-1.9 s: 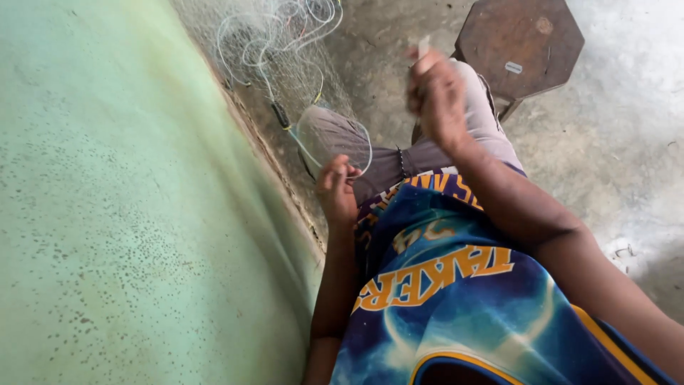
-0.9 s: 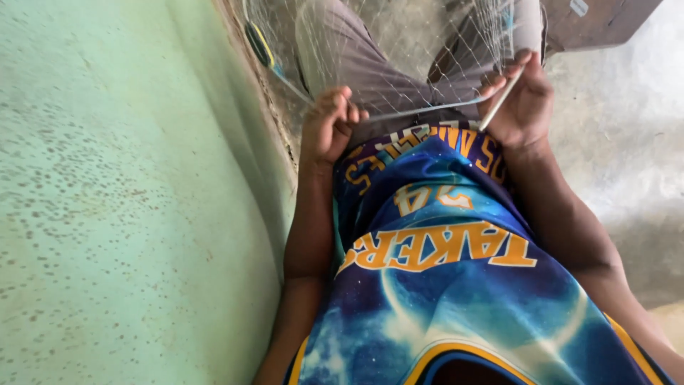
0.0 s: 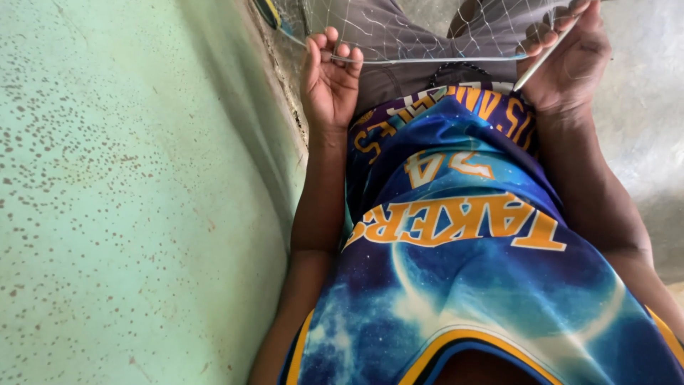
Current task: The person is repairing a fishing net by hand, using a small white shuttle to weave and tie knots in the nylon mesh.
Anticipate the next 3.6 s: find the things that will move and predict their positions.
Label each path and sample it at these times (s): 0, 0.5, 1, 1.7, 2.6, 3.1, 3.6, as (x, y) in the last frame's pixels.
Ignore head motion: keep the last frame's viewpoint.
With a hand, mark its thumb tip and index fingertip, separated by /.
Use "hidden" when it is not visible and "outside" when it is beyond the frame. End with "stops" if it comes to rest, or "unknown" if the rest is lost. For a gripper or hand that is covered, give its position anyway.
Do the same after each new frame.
nylon fishing net with floats: (417, 30) (422, 49) (415, 40) (415, 26) (410, 7) (412, 6) outside
white netting shuttle: (547, 51) (538, 51) (536, 50) (538, 41) stops
left hand: (310, 46)/(324, 41) (354, 53)/(356, 49) (347, 57)/(345, 64) (345, 57)/(342, 59) (342, 53)/(343, 48) (347, 47)/(348, 42) (352, 39)/(349, 31)
right hand: (591, 4)/(579, 6) (573, 12)/(563, 14) (572, 6)/(559, 11) (566, 3)/(556, 6) (565, 1)/(556, 4) (569, 4)/(560, 7) (569, 4)/(563, 6)

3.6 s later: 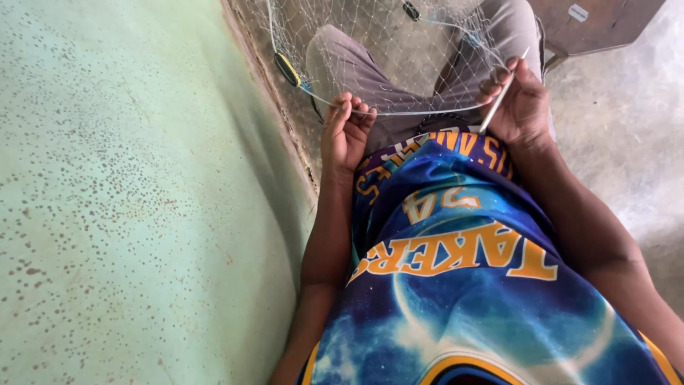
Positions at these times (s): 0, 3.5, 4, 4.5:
nylon fishing net with floats: (385, 59) (366, 21) outside outside
white netting shuttle: (502, 92) (525, 56) (544, 38) (558, 24)
left hand: (349, 104)/(346, 99) (312, 122)/(302, 112) (326, 126)/(318, 111) (341, 126)/(336, 113)
right hand: (517, 66)/(512, 68) (524, 19)/(515, 32) unknown

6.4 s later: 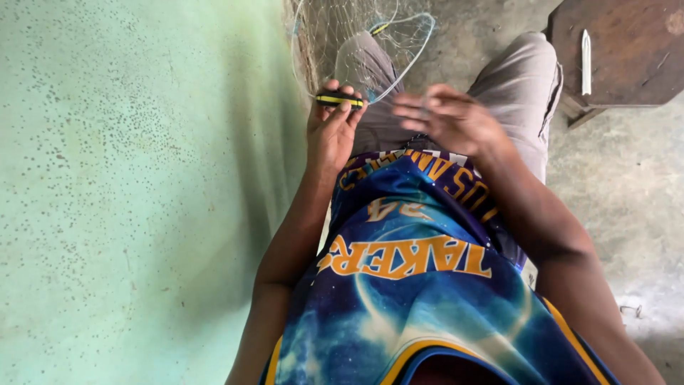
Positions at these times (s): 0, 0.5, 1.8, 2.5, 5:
nylon fishing net with floats: (353, 45) (353, 74) (376, 54) (369, 58) (374, 25)
small razor blade: (426, 107) (416, 72) (434, 103) (430, 99) hidden
left hand: (348, 106)/(335, 86) (354, 117)/(343, 104) (394, 110)/(377, 101) (397, 105)/(380, 99) (350, 110)/(338, 104)
right hand: (428, 108)/(427, 99) (416, 67)/(420, 70) (420, 115)/(426, 105) (419, 113)/(426, 102) unknown

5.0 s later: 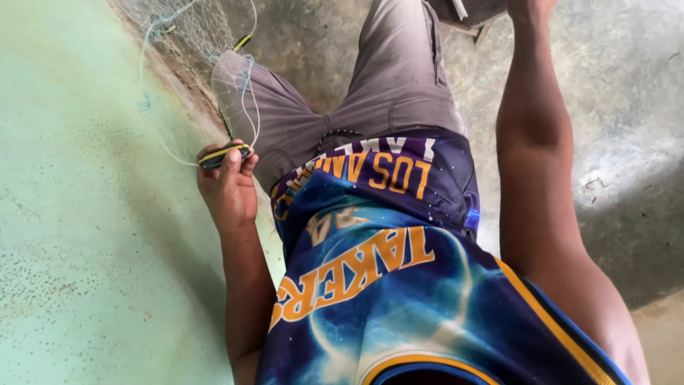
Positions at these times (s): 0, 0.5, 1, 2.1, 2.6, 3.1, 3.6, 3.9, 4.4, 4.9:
nylon fishing net with floats: (208, 59) (189, 86) (189, 96) (274, 77) (270, 89) (261, 92) (257, 102) (253, 101) (218, 77) (142, 33)
white netting shuttle: (460, 9) outside outside (417, 62) (395, 66) (390, 71) (376, 82) (367, 85) (348, 96) (339, 97)
left hand: (233, 151)/(219, 150) (201, 164)/(185, 162) (216, 165)/(194, 157) (225, 140)/(236, 127) (234, 156)/(242, 151) (223, 157)/(224, 160) (237, 156)/(248, 146) (252, 161)/(254, 163) (246, 144)/(241, 131) (244, 143)/(244, 140)

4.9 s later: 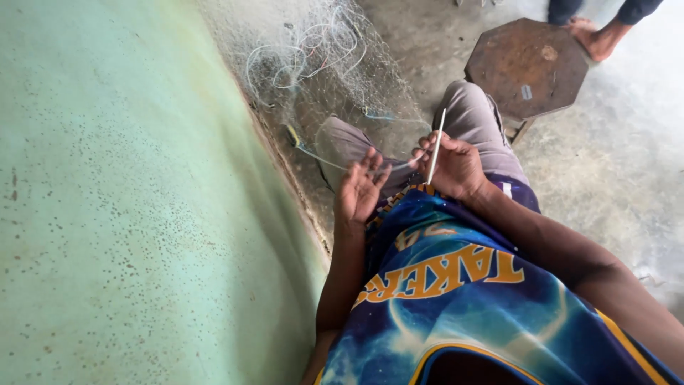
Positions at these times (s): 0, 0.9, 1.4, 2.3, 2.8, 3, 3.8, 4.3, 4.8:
nylon fishing net with floats: (321, 80) (327, 128) (335, 134) (324, 148) (312, 151) (312, 150) (295, 154) stops
white netting shuttle: (436, 147) (412, 169) (407, 174) (391, 169) (384, 167) (365, 173) (338, 178) stops
left hand: (355, 172)/(357, 168) (341, 165)/(344, 164) (353, 167)/(345, 161) (334, 169)/(335, 159) (325, 172)/(324, 158) (320, 164)/(325, 155) (305, 171)/(316, 174) stops
right hand: (440, 143)/(431, 144) (416, 166)/(408, 168) (411, 171)/(401, 172) (393, 167)/(390, 167) (387, 168)/(385, 171) (372, 175)/(370, 173) (349, 181)/(348, 177) (346, 182)/(346, 174) (350, 178)/(347, 180)

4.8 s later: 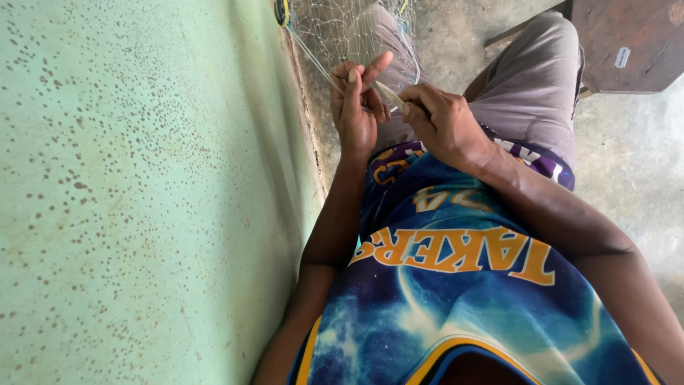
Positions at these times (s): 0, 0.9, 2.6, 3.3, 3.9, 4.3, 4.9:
nylon fishing net with floats: (342, 43) (348, 32) (356, 45) (346, 46) (338, 46) stops
white netting shuttle: (392, 96) (382, 82) (437, 14) (407, 99) (413, 57) (416, 57) (418, 65)
left hand: (352, 73)/(362, 78) (361, 71)/(373, 81) (377, 85)/(376, 72) (374, 85)/(372, 78) (366, 80)/(371, 83) (376, 86)/(377, 78) (378, 86)/(377, 86)
right hand: (410, 104)/(402, 105) (393, 89)/(393, 89) (416, 11)/(412, 17) (386, 101)/(370, 97) (387, 75)/(383, 77) (382, 74)/(388, 79) (382, 83)/(387, 82)

